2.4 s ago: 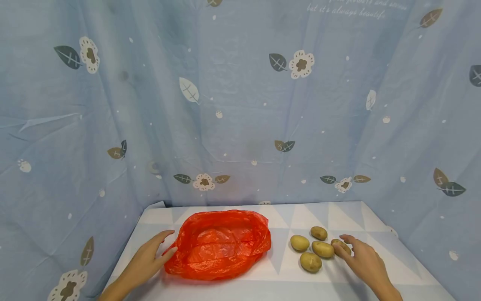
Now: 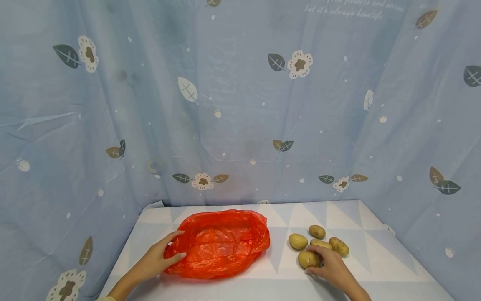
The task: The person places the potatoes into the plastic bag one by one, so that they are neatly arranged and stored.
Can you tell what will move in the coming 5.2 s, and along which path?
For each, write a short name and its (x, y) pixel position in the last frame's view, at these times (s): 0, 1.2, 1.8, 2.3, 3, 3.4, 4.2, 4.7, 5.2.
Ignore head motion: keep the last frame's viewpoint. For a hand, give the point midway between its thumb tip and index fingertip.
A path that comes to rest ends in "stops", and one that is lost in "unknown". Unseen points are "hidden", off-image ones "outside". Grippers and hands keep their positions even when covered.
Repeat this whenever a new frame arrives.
round yellow-brown potato: (309, 260) (303, 248) (294, 242) (282, 237) (263, 232) (253, 229) (230, 227) (219, 226) (213, 226)
right hand: (304, 262) (299, 250) (290, 244) (278, 238) (259, 233) (248, 231) (224, 230) (214, 228) (208, 229)

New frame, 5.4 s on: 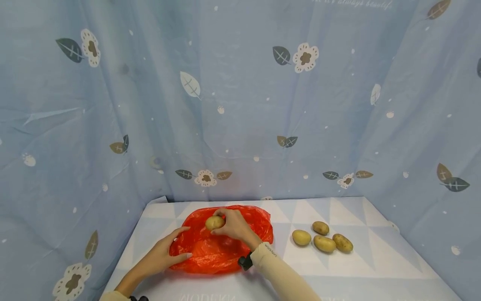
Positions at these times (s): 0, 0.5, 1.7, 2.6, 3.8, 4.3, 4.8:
right hand: (210, 226) (208, 227) (212, 226) (248, 219) (308, 227) (323, 237) (322, 241)

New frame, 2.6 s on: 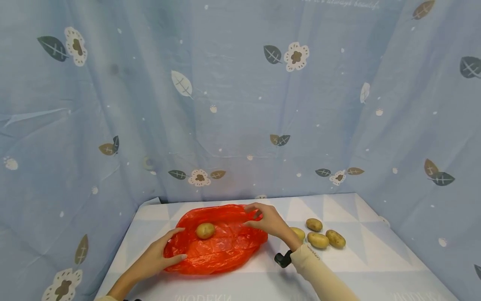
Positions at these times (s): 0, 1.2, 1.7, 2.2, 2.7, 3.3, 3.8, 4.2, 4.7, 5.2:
oval yellow potato: (318, 240) (318, 240) (318, 240) (318, 240) (318, 239) (317, 240) (319, 233) (317, 230) (317, 229) (314, 226)
right hand: (242, 218) (302, 224) (316, 234) (315, 238) (314, 241) (313, 242) (316, 234) (316, 232) (314, 230) (311, 227)

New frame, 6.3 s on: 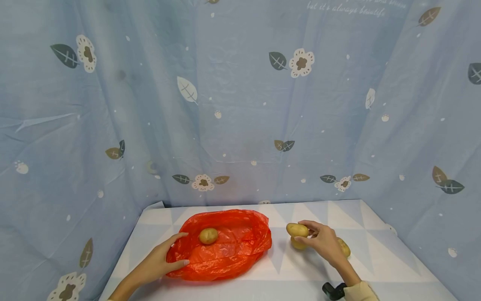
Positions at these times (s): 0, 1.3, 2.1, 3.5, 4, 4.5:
oval yellow potato: (298, 230) (277, 230) (261, 232) (234, 238) (227, 241) (218, 244)
right hand: (295, 231) (274, 233) (257, 234) (230, 240) (223, 244) (214, 246)

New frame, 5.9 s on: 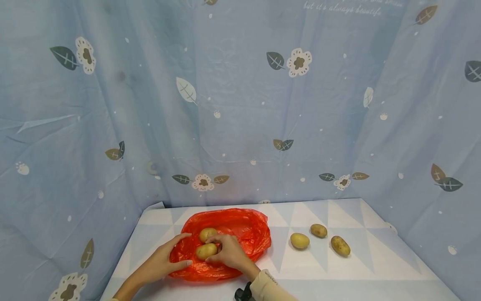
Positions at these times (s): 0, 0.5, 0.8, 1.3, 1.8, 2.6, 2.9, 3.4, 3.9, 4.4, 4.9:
right hand: (202, 253) (211, 245) (220, 237) (246, 230) (275, 229) (316, 232) (326, 234) (336, 239) stops

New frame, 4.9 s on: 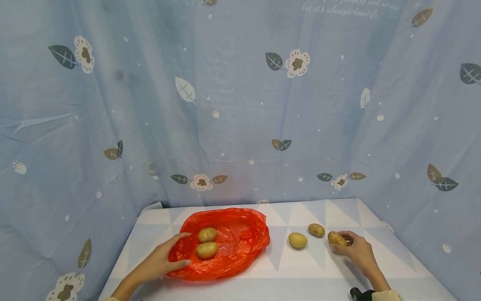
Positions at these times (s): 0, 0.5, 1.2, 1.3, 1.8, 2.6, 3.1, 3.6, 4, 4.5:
long speckled potato: (337, 240) (333, 236) (325, 232) (323, 231) (315, 229) (298, 228) (289, 228) (282, 226) (274, 225) (264, 224)
right hand: (334, 240) (329, 236) (321, 233) (319, 232) (311, 230) (294, 229) (285, 229) (277, 228) (271, 227) (259, 227)

